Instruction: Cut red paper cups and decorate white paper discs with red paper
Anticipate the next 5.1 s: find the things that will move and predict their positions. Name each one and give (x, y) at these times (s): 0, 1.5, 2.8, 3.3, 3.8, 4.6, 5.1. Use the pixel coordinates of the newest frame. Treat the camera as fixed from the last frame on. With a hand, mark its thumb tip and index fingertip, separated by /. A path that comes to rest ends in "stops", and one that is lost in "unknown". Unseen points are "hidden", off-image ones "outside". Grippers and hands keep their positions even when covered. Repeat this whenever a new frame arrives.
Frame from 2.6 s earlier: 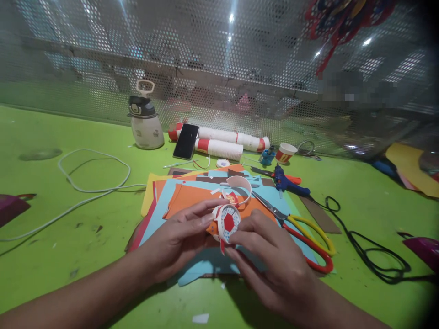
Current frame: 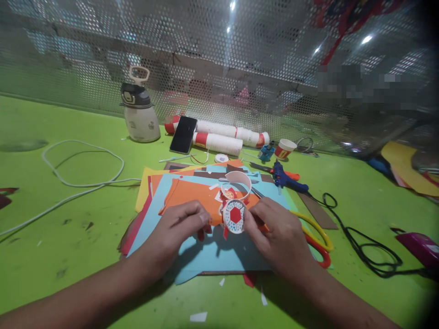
paper cup turtle with red hexagon: (235, 217) (225, 228) (227, 232) (227, 230) (220, 235) (221, 236) (216, 242)
left hand: (212, 213)/(207, 232) (222, 220)/(233, 207) (225, 223)/(236, 206) (224, 222)/(237, 209) (218, 216)/(220, 225) (206, 193)/(216, 212) (219, 214)/(210, 226)
right hand: (249, 211)/(251, 229) (235, 246)/(227, 211) (234, 242)/(231, 214) (232, 244)/(228, 214) (240, 217)/(232, 211) (229, 225)/(234, 237) (221, 234)/(228, 241)

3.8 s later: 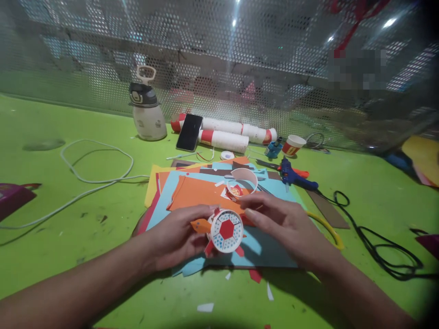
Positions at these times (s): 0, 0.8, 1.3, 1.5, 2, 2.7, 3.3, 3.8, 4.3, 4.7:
paper cup turtle with red hexagon: (226, 230) (227, 231) (222, 236) (221, 240) (222, 241) (224, 238) (225, 242) (229, 235) (223, 226) (225, 227)
left hand: (224, 212)/(226, 220) (212, 189)/(222, 208) (225, 210)/(216, 221) (223, 211)/(215, 222) (226, 213)/(217, 222) (228, 214)/(220, 230) (227, 223)/(220, 227) (223, 205)/(224, 221) (230, 216)/(224, 221) (232, 218)/(226, 221)
right hand: (246, 213)/(238, 207) (235, 220)/(240, 232) (227, 229)/(234, 236) (226, 232)/(234, 240) (227, 232)/(234, 238) (229, 230)/(236, 236) (229, 236)/(238, 239) (236, 226)/(241, 233) (250, 198)/(240, 224) (238, 210)/(245, 236)

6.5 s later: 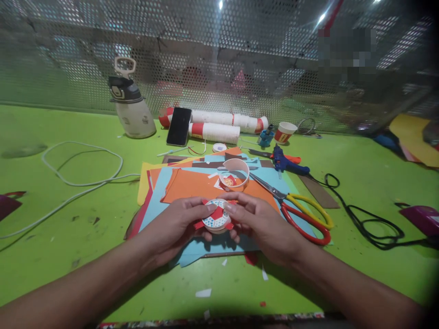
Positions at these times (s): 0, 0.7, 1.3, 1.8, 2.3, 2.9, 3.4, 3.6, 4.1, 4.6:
paper cup turtle with red hexagon: (217, 216) (219, 222) (215, 223) (214, 221) (212, 217) (212, 207) (214, 208) (212, 210) (213, 214) (211, 218)
left hand: (221, 206)/(229, 210) (222, 216)/(220, 207) (234, 225)/(224, 219) (233, 224)/(222, 217) (226, 210)/(217, 208) (218, 209)/(210, 202) (223, 210)/(222, 208) (225, 213)/(224, 213) (225, 218)/(223, 217) (218, 219)/(217, 219)
right hand: (223, 205)/(218, 202) (230, 212)/(224, 191) (231, 209)/(230, 208) (234, 213)/(237, 224) (233, 208)/(234, 220) (230, 222)/(229, 209) (231, 220)/(228, 210) (231, 220)/(224, 212) (230, 223)/(224, 212) (226, 227)/(220, 216)

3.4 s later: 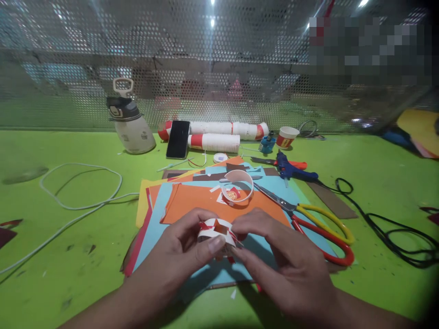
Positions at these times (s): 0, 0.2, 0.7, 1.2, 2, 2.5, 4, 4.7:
paper cup turtle with red hexagon: (217, 235) (215, 236) (216, 242) (214, 245) (214, 245) (216, 243) (214, 242) (217, 246)
left hand: (227, 237)/(226, 233) (230, 240)/(228, 238) (230, 246)/(227, 244) (222, 246)/(221, 245) (223, 241)/(222, 244) (226, 236)/(224, 243) (224, 236)/(222, 238) (228, 231)/(221, 236)
right hand: (237, 248)/(232, 238) (237, 247)/(228, 240) (236, 252)/(229, 240) (232, 256)/(224, 244) (232, 255)/(223, 243) (231, 256)/(223, 242) (224, 247)/(228, 239) (225, 231)/(228, 236)

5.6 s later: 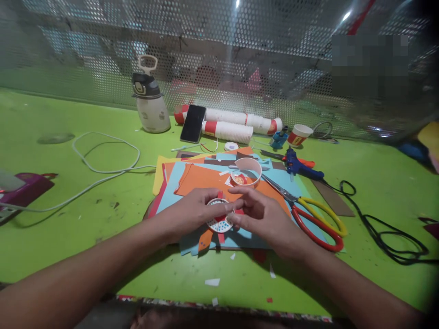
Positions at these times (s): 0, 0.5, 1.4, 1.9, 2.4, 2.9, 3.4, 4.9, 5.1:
paper cup turtle with red hexagon: (220, 216) (237, 190) (238, 218) (234, 219) (237, 206) (234, 205) (234, 214) (226, 202) (226, 201)
left hand: (239, 207)/(230, 213) (228, 186)/(237, 193) (229, 218)/(230, 220) (224, 187)/(225, 207) (228, 190)/(233, 205) (222, 182)/(227, 196) (241, 209)/(228, 210) (233, 191)/(224, 196) (232, 191)/(225, 196)
right hand: (229, 213)/(228, 193) (248, 192)/(244, 175) (250, 191)/(242, 189) (240, 211)/(235, 209) (243, 201)/(240, 201) (240, 197)/(238, 197) (241, 195)/(240, 205) (224, 221)/(231, 233) (224, 223)/(230, 236)

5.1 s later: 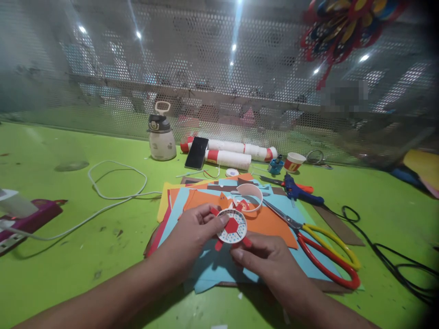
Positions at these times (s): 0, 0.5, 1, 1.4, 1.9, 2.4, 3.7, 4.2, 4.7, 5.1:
paper cup turtle with red hexagon: (231, 227) (233, 228) (232, 226) (231, 224) (233, 227) (232, 227) hidden (172, 166) stops
left hand: (237, 216)/(230, 222) (240, 220)/(230, 218) (244, 219)/(234, 216) (239, 218)/(229, 213) (241, 222)/(232, 216) (238, 221)/(231, 217) unknown
right hand: (230, 250)/(237, 266) (231, 248)/(225, 255) (232, 244)/(232, 257) (227, 250)/(231, 269) (230, 244)/(234, 262) (228, 245)/(234, 264) (237, 249)/(238, 263) (269, 216)/(266, 225) (311, 169)/(308, 166) (308, 179)/(305, 177)

